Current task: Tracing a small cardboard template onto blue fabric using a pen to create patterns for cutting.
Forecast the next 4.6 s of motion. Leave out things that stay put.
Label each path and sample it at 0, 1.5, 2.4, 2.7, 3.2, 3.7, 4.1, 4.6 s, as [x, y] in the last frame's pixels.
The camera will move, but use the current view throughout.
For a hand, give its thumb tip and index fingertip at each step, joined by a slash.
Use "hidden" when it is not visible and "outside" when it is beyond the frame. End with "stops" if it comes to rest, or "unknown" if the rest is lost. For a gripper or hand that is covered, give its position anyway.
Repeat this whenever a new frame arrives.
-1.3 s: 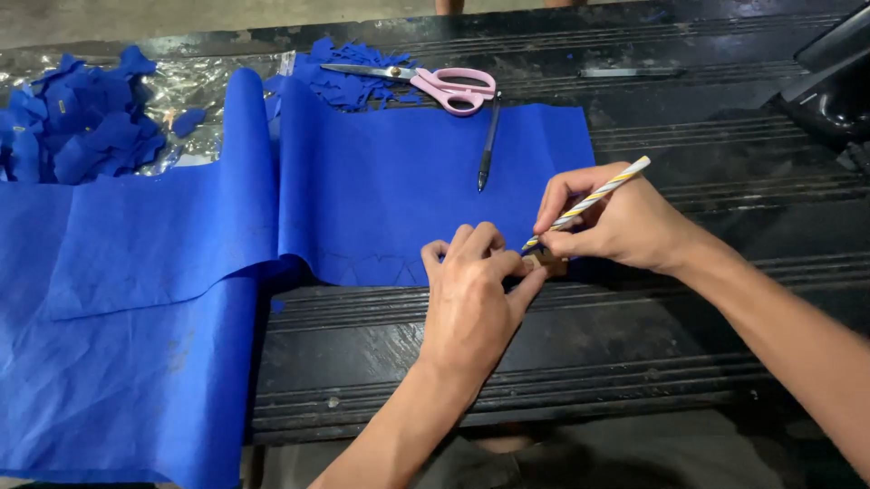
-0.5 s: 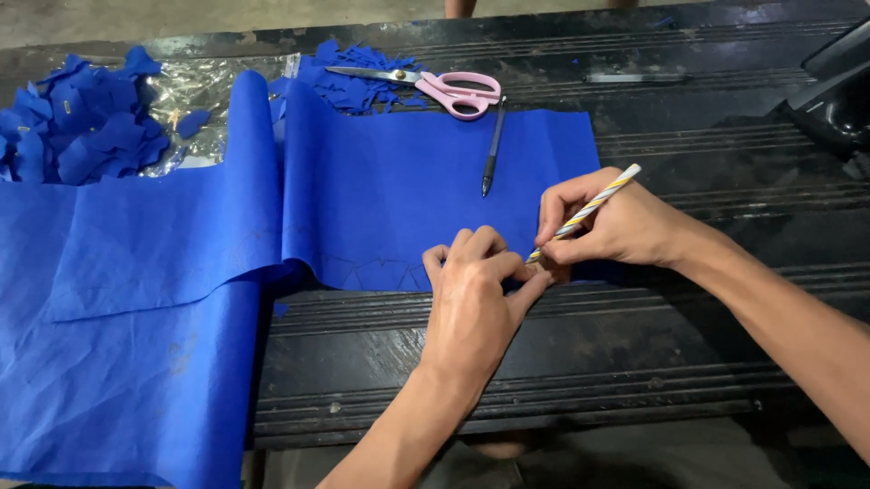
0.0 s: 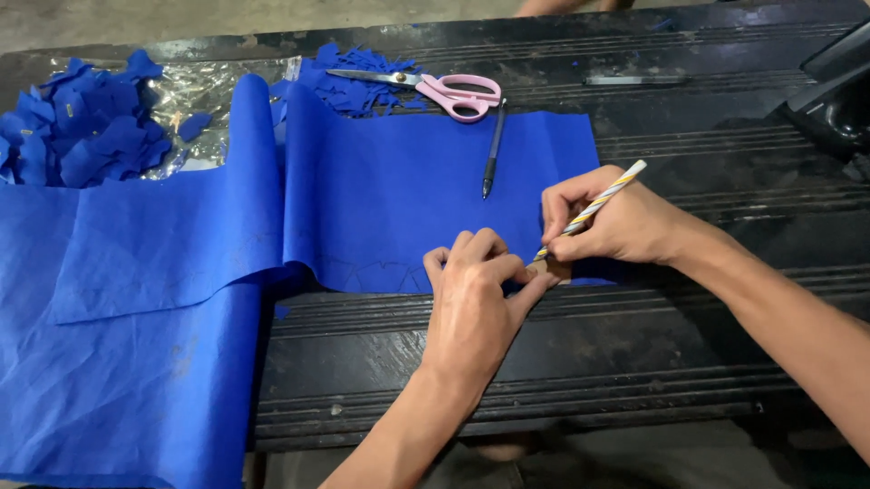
yellow and white striped pen: [589, 211] [583, 213] [609, 201] [586, 217] [601, 207] [585, 214] [584, 214] [598, 210]
right hand: [549, 253]/[546, 238] [539, 262]/[537, 245] [554, 240]/[560, 223] [539, 258]/[542, 243] [552, 249]/[554, 235] [544, 260]/[541, 244] [540, 259]/[539, 246] [551, 255]/[547, 241]

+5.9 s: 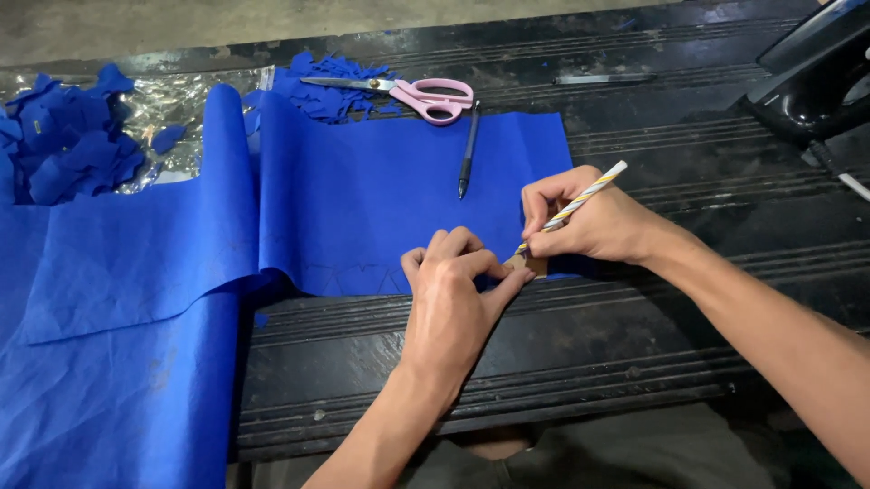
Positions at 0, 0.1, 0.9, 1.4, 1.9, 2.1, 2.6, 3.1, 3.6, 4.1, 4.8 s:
yellow and white striped pen: [571, 208] [572, 207] [606, 186] [597, 262] [616, 274] [609, 302] [568, 312] [559, 311] [554, 314] [555, 304] [555, 315]
left hand: [527, 274]/[505, 283] [526, 276]/[502, 284] [526, 276]/[502, 284] [520, 273]/[493, 257] [525, 274]/[510, 222] [523, 273]/[516, 242] [510, 262]/[521, 244] [514, 265]/[520, 239] [511, 266]/[521, 245] [502, 258]/[519, 245] [522, 273]/[517, 247]
right hand: [523, 248]/[527, 233] [522, 253]/[524, 238] [550, 181]/[547, 204] [538, 274]/[531, 259] [568, 249]/[572, 192] [551, 277]/[557, 270] [514, 298]/[522, 291] [516, 293]/[520, 296] [515, 289]/[525, 301] [516, 280]/[529, 292] [516, 291]/[530, 305]

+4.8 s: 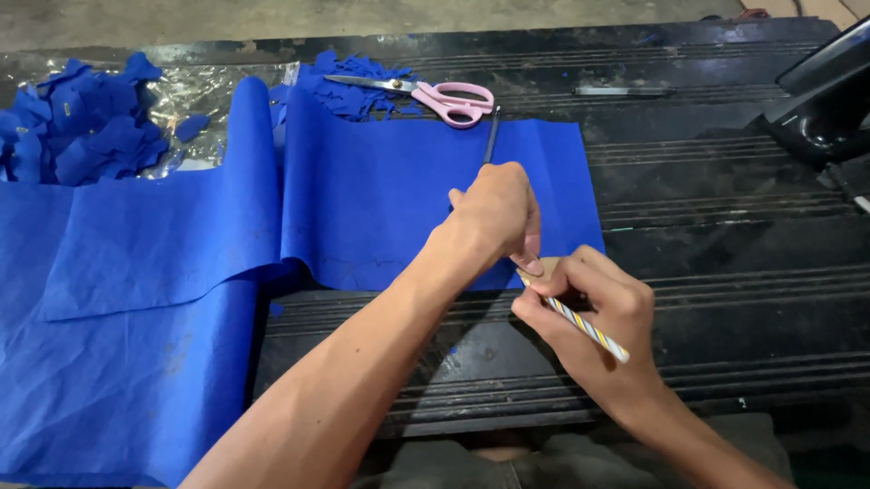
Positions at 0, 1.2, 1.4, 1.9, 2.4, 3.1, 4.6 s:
yellow and white striped pen: [574, 318] [590, 317] [583, 320] [580, 313] [656, 311] [667, 244] [648, 276]
small cardboard template: [544, 266] [544, 266] [544, 266] [544, 266] [527, 260] [484, 245] [495, 247]
left hand: [537, 277]/[533, 250] [531, 280]/[535, 251] [534, 280]/[535, 249] [533, 279]/[536, 250] [496, 246]/[515, 255] [485, 255]/[472, 246] [532, 273]/[503, 232]
right hand: [535, 292]/[549, 306] [545, 292]/[561, 305] [540, 295]/[561, 311] [537, 287]/[552, 303] [596, 265]/[611, 280] [595, 252]/[600, 251] [574, 273]/[590, 279]

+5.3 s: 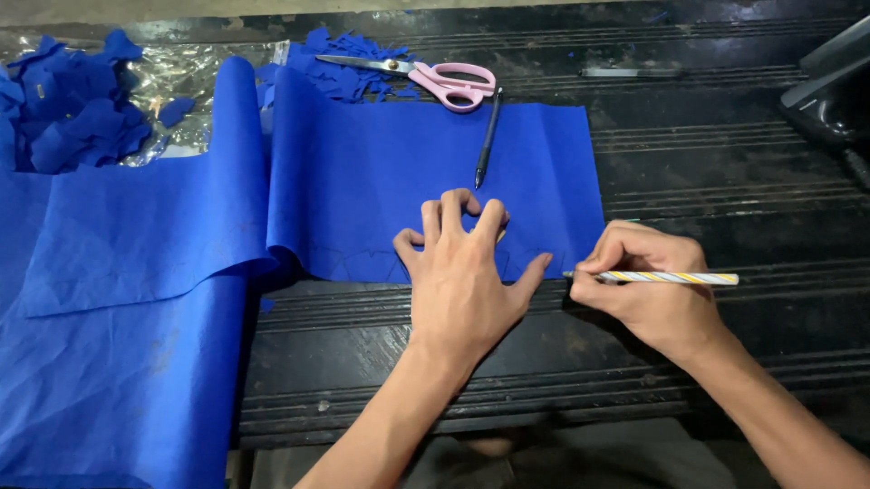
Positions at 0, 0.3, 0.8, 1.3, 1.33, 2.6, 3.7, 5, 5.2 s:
yellow and white striped pen: [651, 277] [653, 275] [652, 278] [668, 258] [670, 258] [654, 251] [678, 249] [627, 252] [601, 245]
left hand: [548, 258]/[503, 233] [547, 258]/[502, 234] [547, 258]/[502, 234] [548, 257]/[502, 231] [548, 257]/[502, 232] [548, 257]/[502, 234] [548, 258]/[502, 234] [497, 235]/[508, 221] [496, 241]/[500, 226]
right hand: [578, 271]/[595, 282] [578, 266]/[595, 278] [578, 275]/[602, 286] [590, 252]/[610, 260] [590, 251]/[609, 259] [578, 248]/[595, 253] [595, 237]/[614, 245] [552, 259]/[563, 262] [526, 270]/[543, 253]

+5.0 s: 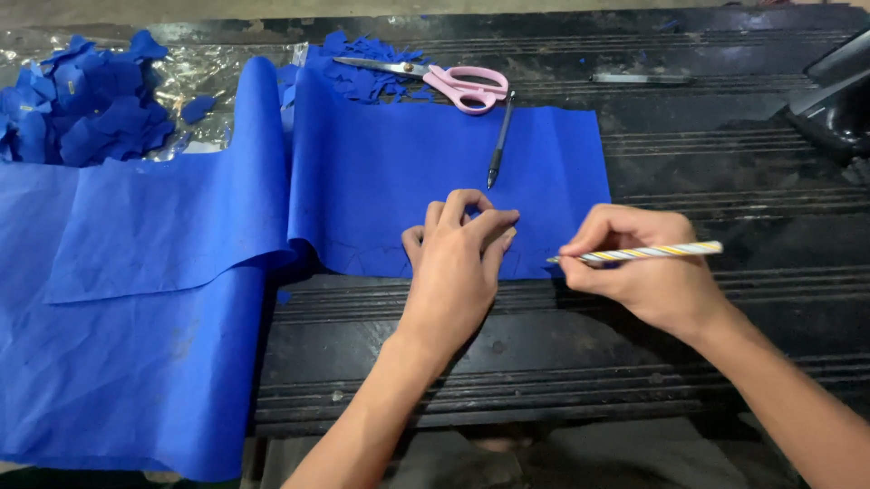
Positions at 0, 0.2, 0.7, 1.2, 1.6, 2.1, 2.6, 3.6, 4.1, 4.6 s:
yellow and white striped pen: [635, 253] [609, 245] [602, 249] [609, 245] [607, 242] [612, 246] [613, 245] [632, 236] [610, 275] [620, 276]
left hand: [508, 234]/[519, 221] [506, 240]/[511, 226] [505, 244]/[506, 227] [505, 242]/[509, 227] [504, 240]/[508, 226] [505, 241]/[507, 226] [504, 241]/[505, 227] [505, 242]/[507, 225] [513, 241]/[518, 230] [512, 252]/[519, 224]
right hand: [561, 259]/[572, 261] [535, 269]/[552, 253] [533, 268]/[549, 257] [535, 272]/[556, 259] [536, 265]/[554, 257] [540, 280]/[569, 269] [542, 280]/[565, 268] [550, 242]/[570, 232] [545, 261]/[549, 251] [556, 261]/[561, 249]

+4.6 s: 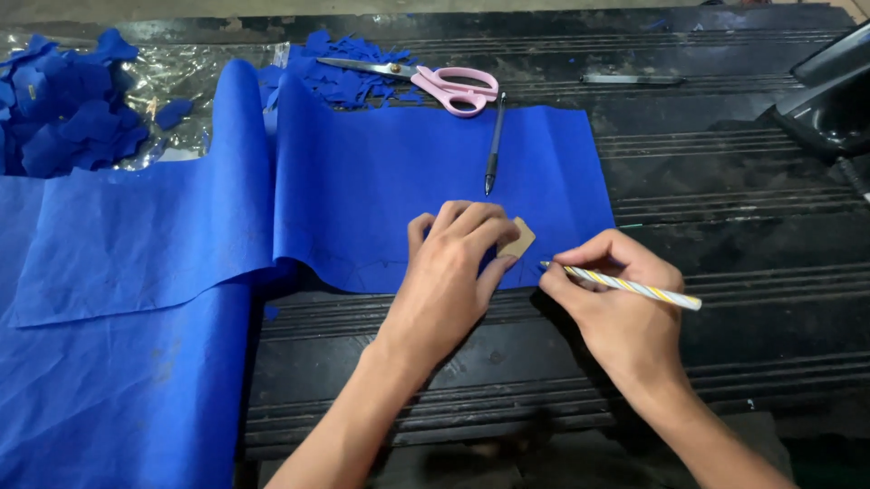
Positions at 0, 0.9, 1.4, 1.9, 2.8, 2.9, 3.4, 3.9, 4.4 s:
yellow and white striped pen: [621, 284] [611, 286] [611, 287] [614, 285] [612, 289] [609, 289] [628, 288] [686, 182] [638, 227]
right hand: [555, 269]/[560, 257] [552, 262]/[558, 264] [555, 262]/[561, 268] [560, 257]/[567, 266] [559, 257]/[568, 265] [555, 259]/[561, 266] [562, 260]/[569, 255] [618, 210]/[618, 206] [569, 254]/[581, 247]

